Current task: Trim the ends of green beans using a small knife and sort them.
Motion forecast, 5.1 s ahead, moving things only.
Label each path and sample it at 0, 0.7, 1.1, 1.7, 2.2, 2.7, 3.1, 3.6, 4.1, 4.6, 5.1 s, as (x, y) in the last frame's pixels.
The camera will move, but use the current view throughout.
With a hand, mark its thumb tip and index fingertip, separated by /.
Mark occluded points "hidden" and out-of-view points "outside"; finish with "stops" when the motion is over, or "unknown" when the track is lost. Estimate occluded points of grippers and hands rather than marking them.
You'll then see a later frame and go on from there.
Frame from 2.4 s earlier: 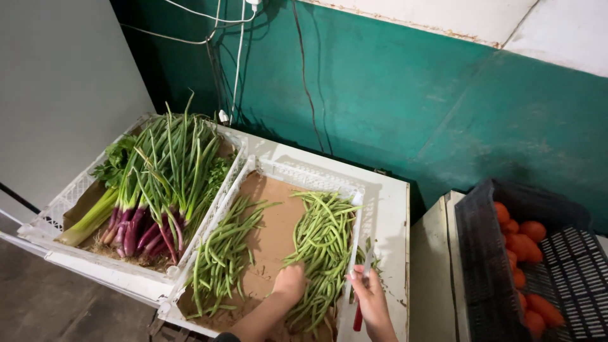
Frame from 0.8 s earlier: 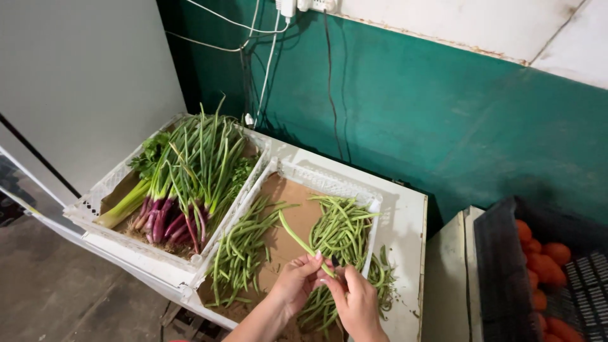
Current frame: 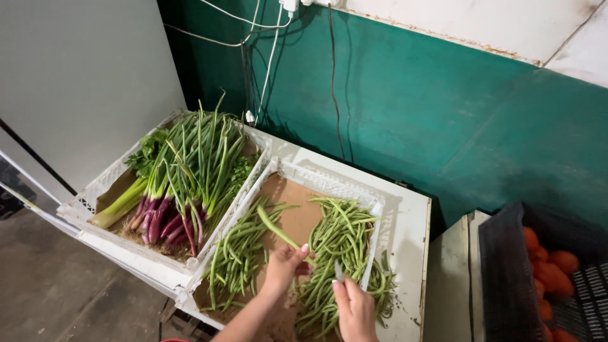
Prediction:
small red-handled knife: (340, 277) (391, 277) (392, 282) (394, 277) (369, 294) (353, 308) (357, 285) (350, 282) (379, 272) (385, 280) (384, 275)
green bean: hidden hidden hidden hidden (338, 262) (335, 281) (336, 288) (331, 291) (296, 244) (272, 214) hidden
left hand: (302, 245)/(307, 253) (258, 202)/(255, 203) (289, 222)/(283, 218) (320, 254)/(325, 249) (319, 286)/(322, 288) (330, 299)/(328, 275) (311, 294)/(321, 280) (301, 298)/(316, 276) (292, 259)/(291, 250) (281, 218)/(283, 223) (279, 211)/(282, 216)
right hand: (339, 284)/(335, 282) (385, 280)/(392, 294) (393, 287)/(395, 302) (395, 285)/(393, 284) (360, 276)/(361, 259) (343, 286)/(341, 279) (350, 289)/(350, 285) (352, 287)/(349, 306) (379, 274)/(373, 292) (382, 285)/(386, 290) (386, 280)/(389, 285)

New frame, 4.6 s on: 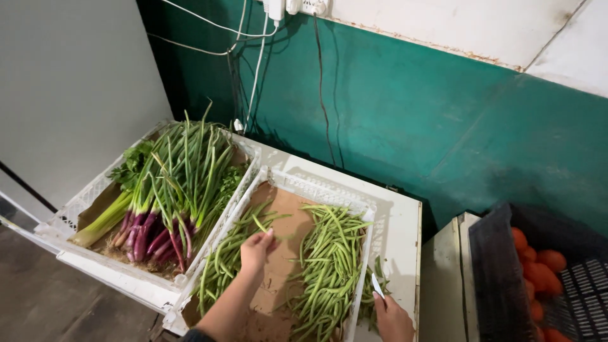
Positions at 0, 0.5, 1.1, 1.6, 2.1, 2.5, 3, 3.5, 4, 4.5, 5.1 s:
small red-handled knife: (378, 289) (377, 284) (383, 281) (342, 287) (342, 289) (332, 296) (370, 283) (383, 293) (376, 284) (346, 286) (347, 284)
green bean: hidden hidden hidden (324, 278) (327, 268) (325, 266) (260, 212) hidden hidden hidden hidden
green bean: hidden hidden hidden hidden hidden hidden hidden hidden (304, 246) (321, 267) (319, 266)
left hand: (271, 230)/(273, 235) (269, 221)/(273, 226) (298, 255)/(295, 256) (320, 272)/(326, 277) (331, 279)/(336, 290) (322, 280)/(332, 278) (271, 228)/(271, 227) (297, 285)/(293, 251) (313, 259)/(315, 260) (321, 270)/(329, 268) (321, 270)/(329, 269)
right hand: (376, 294)/(380, 299) (380, 290)/(382, 294) (386, 291)/(381, 291) (321, 310)/(332, 295) (339, 299)/(344, 294) (332, 306)/(328, 304) (368, 291)/(369, 306) (384, 296)/(384, 311) (361, 289)/(368, 284) (339, 289)/(340, 287) (343, 285)/(341, 293)

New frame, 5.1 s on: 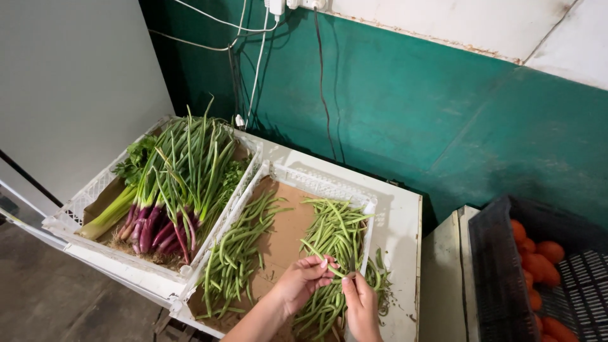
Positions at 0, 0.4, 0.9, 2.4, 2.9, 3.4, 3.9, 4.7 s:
small red-handled knife: (351, 276) (338, 275) (375, 275) (359, 300) (365, 299) (371, 287) (345, 289) (329, 281)
green bean: hidden hidden hidden (334, 284) (340, 283) (337, 281) (313, 267) (312, 263)
left hand: (324, 262)/(332, 262) (321, 258)/(328, 255) (281, 225)/(275, 225) (312, 294)/(317, 293) (328, 297)/(330, 288) (320, 277)/(327, 277) (307, 264)/(316, 262) (308, 257)/(317, 261)
right hand: (346, 278)/(344, 285) (339, 282)/(335, 298) (373, 283)/(370, 294) (348, 285)/(343, 275) (353, 285)/(354, 283) (353, 283)/(356, 285) (337, 293)/(342, 282) (331, 289)/(327, 304)

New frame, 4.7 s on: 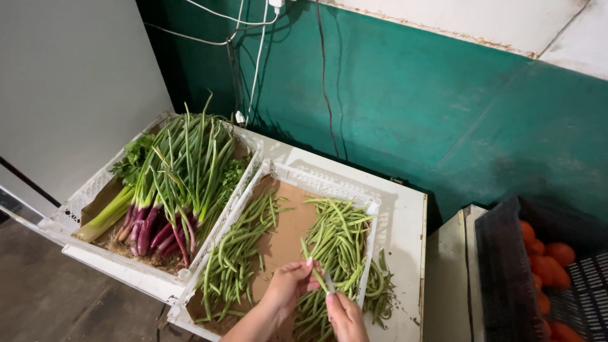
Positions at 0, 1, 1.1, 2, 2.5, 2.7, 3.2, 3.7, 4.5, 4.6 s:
small red-handled knife: (330, 285) (389, 289) (385, 291) (366, 299) (350, 279) (348, 278) (379, 280) (385, 286) stops
green bean: hidden hidden hidden (339, 289) (332, 291) (331, 291) (297, 265) (290, 246) hidden hidden
left hand: (308, 261)/(318, 265) (301, 315)/(292, 299) (299, 318)/(292, 301) (324, 295)/(322, 292) (310, 301)/(318, 290) (302, 304)/(315, 286) (291, 260)/(301, 263) (287, 241)/(292, 246) (310, 289)/(300, 280) (310, 297)/(302, 282)
right hand: (331, 294)/(327, 309) (381, 299)/(391, 306) (384, 297)/(391, 304) (358, 289)/(355, 298) (346, 287)/(349, 294) (348, 286)/(347, 300) (373, 287)/(384, 301) (383, 291)/(386, 301) (376, 293)/(387, 288) (376, 294)/(384, 290)

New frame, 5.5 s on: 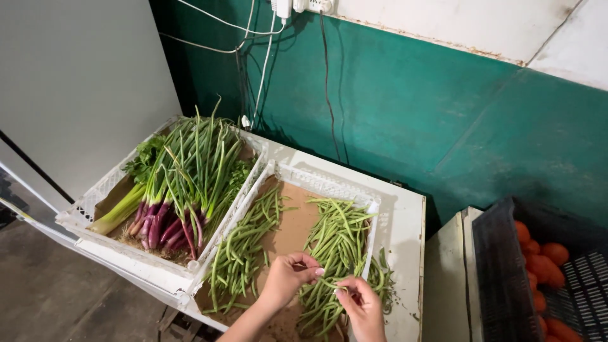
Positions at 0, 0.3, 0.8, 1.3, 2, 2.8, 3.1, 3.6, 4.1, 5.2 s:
small red-handled knife: (352, 296) (354, 301) (352, 273) (380, 276) (394, 279) (357, 302) (362, 297) (359, 267) (374, 303) (358, 292)
green bean: hidden hidden hidden hidden hidden (333, 287) (331, 284) (335, 276) (304, 254) hidden
left hand: (320, 271)/(318, 270) (328, 286)/(330, 266) (330, 286)/(330, 280) (324, 278)/(315, 270) (290, 297)/(285, 286) (322, 296)/(331, 295) (332, 295)/(336, 291) (325, 285)/(332, 293) (296, 262)/(305, 274) (310, 267)/(326, 281)
right hand: (338, 292)/(339, 286) (347, 289)/(345, 287) (350, 282)/(343, 287) (378, 274)/(374, 275) (381, 283)/(382, 276) (350, 275)/(343, 273) (354, 274)/(348, 273) (358, 272)/(353, 287) (380, 270)/(374, 293) (353, 261)/(349, 267)

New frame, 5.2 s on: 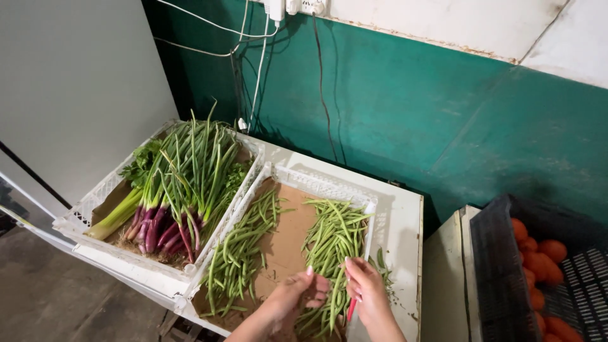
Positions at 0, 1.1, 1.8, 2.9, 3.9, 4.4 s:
small red-handled knife: (355, 293) (353, 299) (375, 293) (362, 294) (374, 294) (376, 303)
green bean: (336, 290) (328, 288) (341, 301) (343, 292) hidden hidden
left hand: (308, 269)/(324, 282) (320, 295)/(322, 307) (325, 298)/(323, 311) (338, 304)/(336, 310) (318, 285)/(305, 281) (316, 318)/(308, 307)
right hand: (350, 262)/(346, 268) (336, 271)/(330, 276) (356, 271)/(355, 280) (347, 274)/(346, 274) (367, 278)/(364, 272) (368, 288)/(364, 282)

